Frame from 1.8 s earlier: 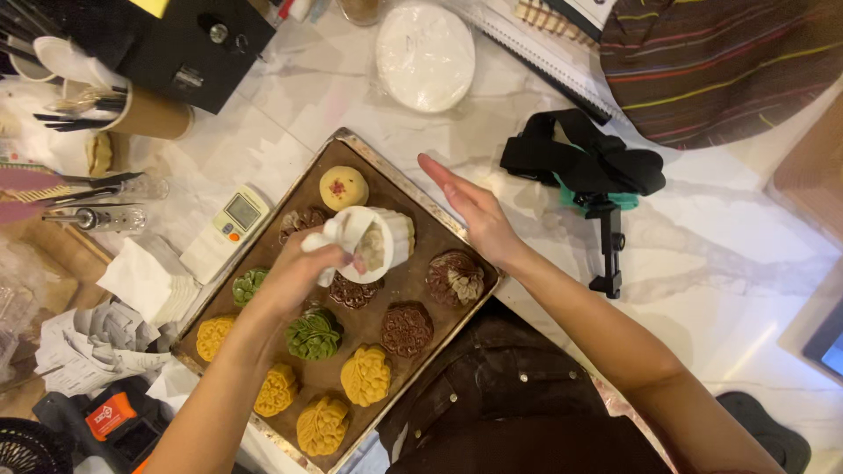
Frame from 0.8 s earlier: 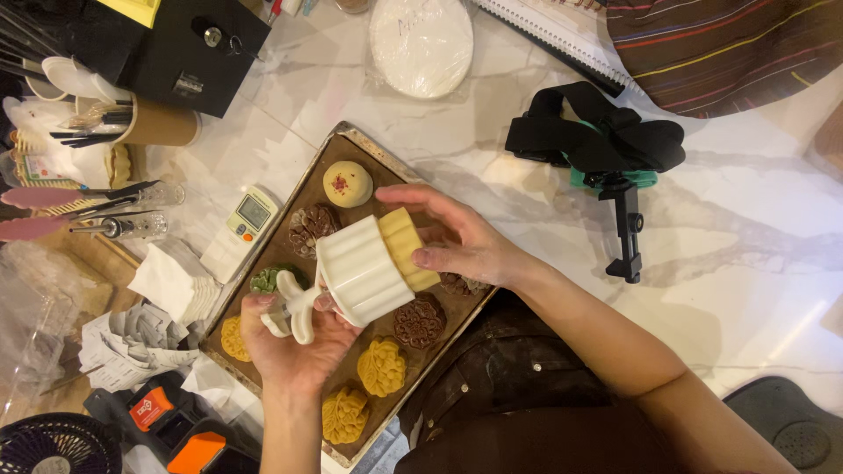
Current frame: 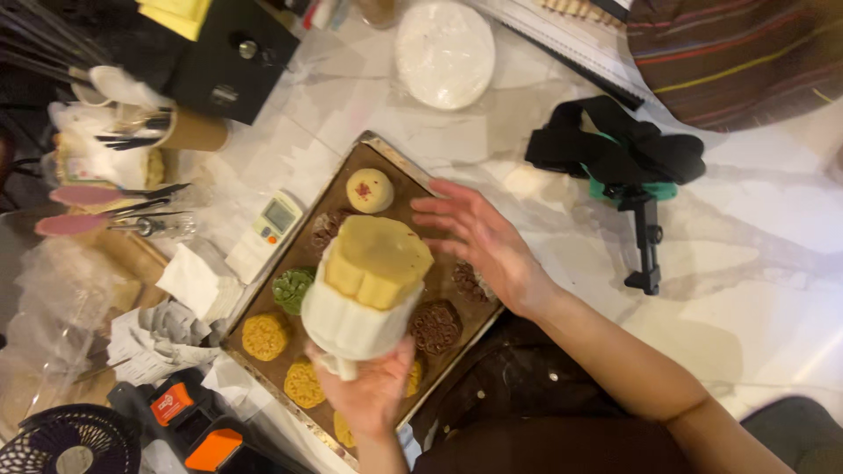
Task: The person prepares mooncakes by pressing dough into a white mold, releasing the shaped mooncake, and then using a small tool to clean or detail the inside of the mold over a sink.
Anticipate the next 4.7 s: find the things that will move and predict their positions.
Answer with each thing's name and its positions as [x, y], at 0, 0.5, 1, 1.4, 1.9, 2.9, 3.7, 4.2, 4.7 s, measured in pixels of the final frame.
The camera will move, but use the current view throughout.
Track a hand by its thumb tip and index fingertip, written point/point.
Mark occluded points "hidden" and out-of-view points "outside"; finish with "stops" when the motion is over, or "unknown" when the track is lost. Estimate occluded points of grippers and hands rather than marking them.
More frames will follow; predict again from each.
large white mooncake press mold: [350, 320] [374, 349] [382, 354] [388, 357] [389, 367] [410, 373] [428, 363] [430, 354] [421, 352]
pale yellow mooncake dough: [378, 261] [392, 280] [424, 291] [453, 314] [463, 332] [492, 349] [478, 333] [482, 327] [471, 326]
left hand: [312, 336]/[355, 293] [343, 343]/[375, 304] [344, 343]/[391, 292] [351, 354]/[407, 295] [345, 366]/[398, 298] [356, 378]/[407, 315] [337, 427]/[404, 363] [339, 412]/[400, 361] [332, 399]/[393, 352]
right hand: [474, 225]/[432, 185] [419, 371]/[414, 239] [429, 376]/[422, 252] [432, 414]/[422, 250] [440, 434]/[423, 254] [470, 453]/[433, 263] [496, 407]/[449, 322] [496, 383]/[464, 313] [499, 398]/[456, 302]

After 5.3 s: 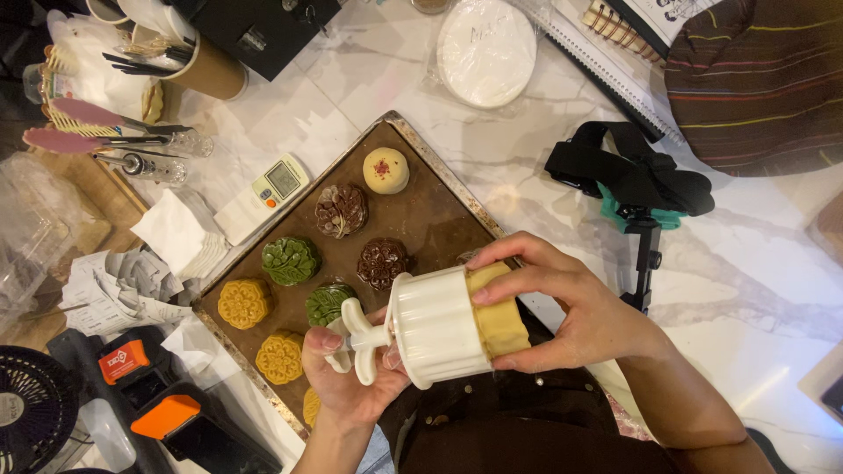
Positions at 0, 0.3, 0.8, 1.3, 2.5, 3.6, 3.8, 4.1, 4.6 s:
large white mooncake press mold: [428, 328] [425, 325] [419, 317] [419, 329] [465, 376] [343, 312] [358, 308] [288, 386] outside
pale yellow mooncake dough: [498, 311] [495, 304] [485, 294] [488, 304] [475, 304] [308, 261] [320, 258] [226, 349] outside
left hand: [334, 334]/[413, 304] [333, 330]/[409, 307] [328, 341]/[400, 302] [328, 347]/[405, 304] [463, 415]/[460, 397] [413, 432]/[365, 333] [419, 438]/[377, 330] outside/[309, 413] outside
right hand: [502, 368]/[481, 303] [504, 356]/[484, 295] [503, 343]/[471, 259] [482, 356]/[469, 301] [532, 383]/[456, 278] [412, 449]/[409, 331] [420, 441]/[413, 317] outside/[359, 357] outside

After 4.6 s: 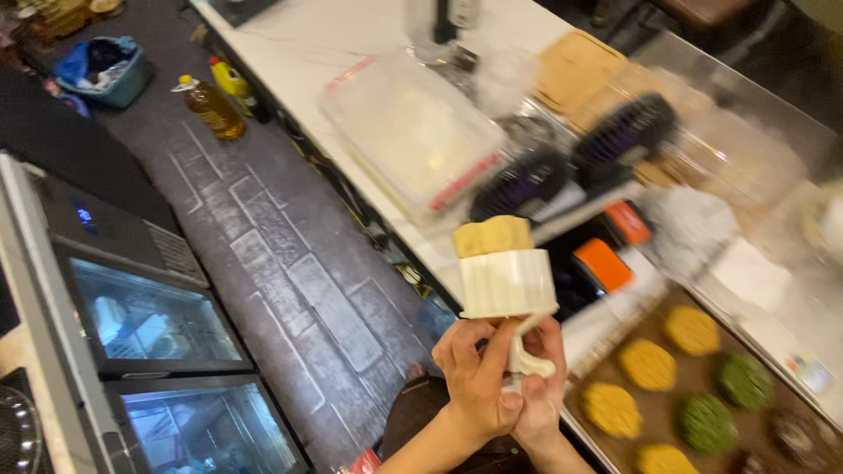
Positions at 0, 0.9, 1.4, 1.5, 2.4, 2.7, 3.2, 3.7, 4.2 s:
large white mooncake press mold: [508, 291] [260, 135] [217, 44] [223, 46] outside outside outside outside outside
pale yellow mooncake dough: [493, 237] [250, 135] [183, 33] outside outside outside outside outside outside
left hand: [524, 393]/[512, 321] [191, 220]/[188, 200] [152, 16]/outside outside outside outside outside outside outside
right hand: [534, 381]/[524, 313] [313, 135]/[296, 141] [266, 53]/[238, 51] [268, 49]/[246, 52] outside outside outside outside outside

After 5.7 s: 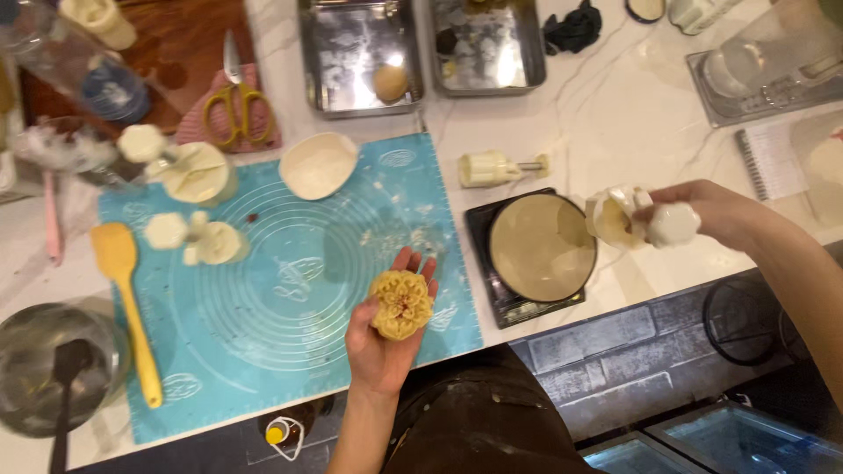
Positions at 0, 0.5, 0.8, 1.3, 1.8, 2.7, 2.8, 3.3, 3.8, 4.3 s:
large white mooncake press mold: [627, 219] [640, 195] stops
pale yellow mooncake dough: [399, 304] [478, 256] [489, 247] [507, 238] [472, 281] [442, 305] [449, 301] [462, 291] [464, 292] [435, 275]
left hand: [371, 294]/[408, 251] [448, 233]/[482, 211] [464, 224]/[495, 205] [463, 213]/[493, 183] [423, 260]/[449, 224] [416, 317]/[400, 270] [454, 319]/[425, 263] [493, 308]/[449, 227] [485, 310]/[453, 244] [524, 321]/[505, 252]
right hand: [648, 222]/[644, 209] [650, 174]/[640, 186] [655, 176]/[646, 187] [752, 200]/[737, 196] [451, 331]/[476, 229] [450, 260]/[405, 258] [452, 263]/[409, 258] [464, 258]/[420, 247] [465, 249]/[422, 248] [489, 244]/[424, 238]

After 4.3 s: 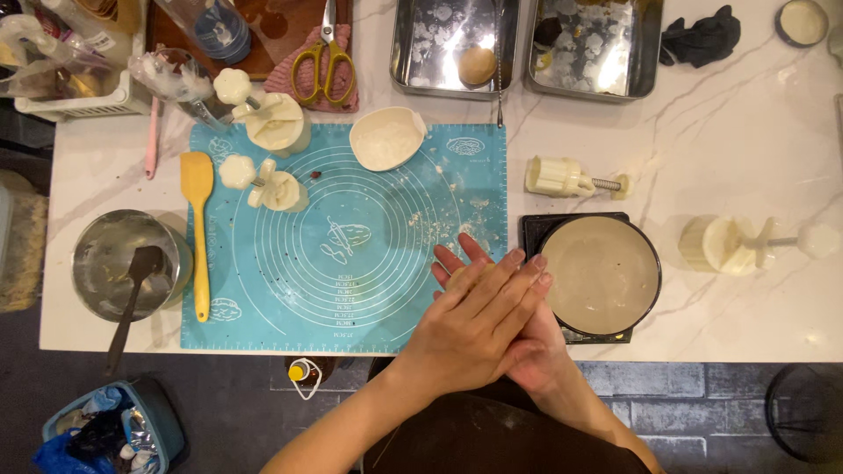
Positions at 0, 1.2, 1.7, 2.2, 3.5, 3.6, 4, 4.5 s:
pale yellow mooncake dough: [464, 280] [504, 322] [504, 310] [501, 318] [525, 316] [521, 321] [508, 314] [532, 330]
left hand: [544, 353]/[543, 277] [509, 372]/[462, 280] [492, 354]/[473, 264] [453, 341]/[476, 250] [549, 365]/[527, 269] [545, 370]/[516, 280] [483, 354]/[455, 238] [473, 373]/[445, 254]
right hand: [529, 263]/[463, 239] [561, 284]/[514, 240] [584, 290]/[512, 243] [558, 279]/[525, 229] [542, 276]/[476, 237] [535, 269]/[475, 238] [605, 306]/[542, 242] [643, 333]/[558, 244]

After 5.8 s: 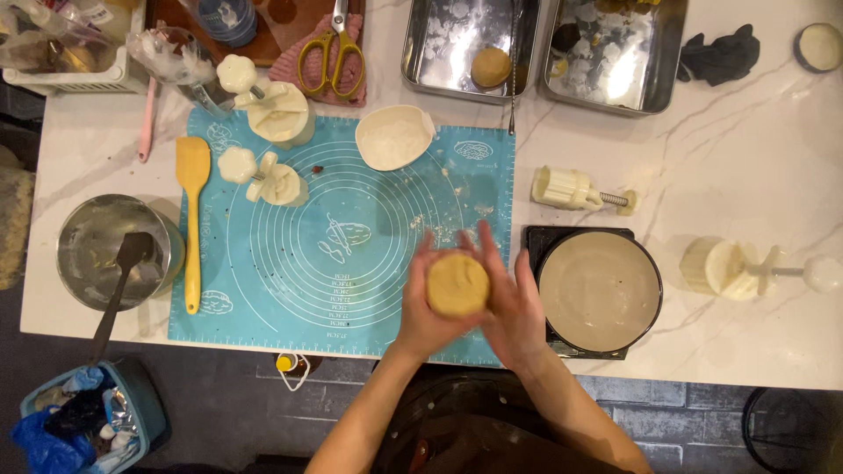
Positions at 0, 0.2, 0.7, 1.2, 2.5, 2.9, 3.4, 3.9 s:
pale yellow mooncake dough: [457, 284] [453, 222] [474, 227] [539, 286] [479, 266] [503, 262] [481, 272] hidden
left hand: [493, 310]/[439, 234] [483, 228]/[443, 187] [445, 204]/[481, 196] [467, 230]/[466, 192] [453, 233]/[457, 194] [455, 240]/[457, 216] [503, 288]/[476, 235] [520, 298]/[497, 245]
right hand: [530, 257]/[492, 227] [656, 301]/[675, 271] [596, 296]/[587, 278] [565, 260]/[524, 259] [508, 244]/[476, 233] [524, 246]/[502, 239] [489, 247]/[467, 240] [490, 245]/[456, 249]

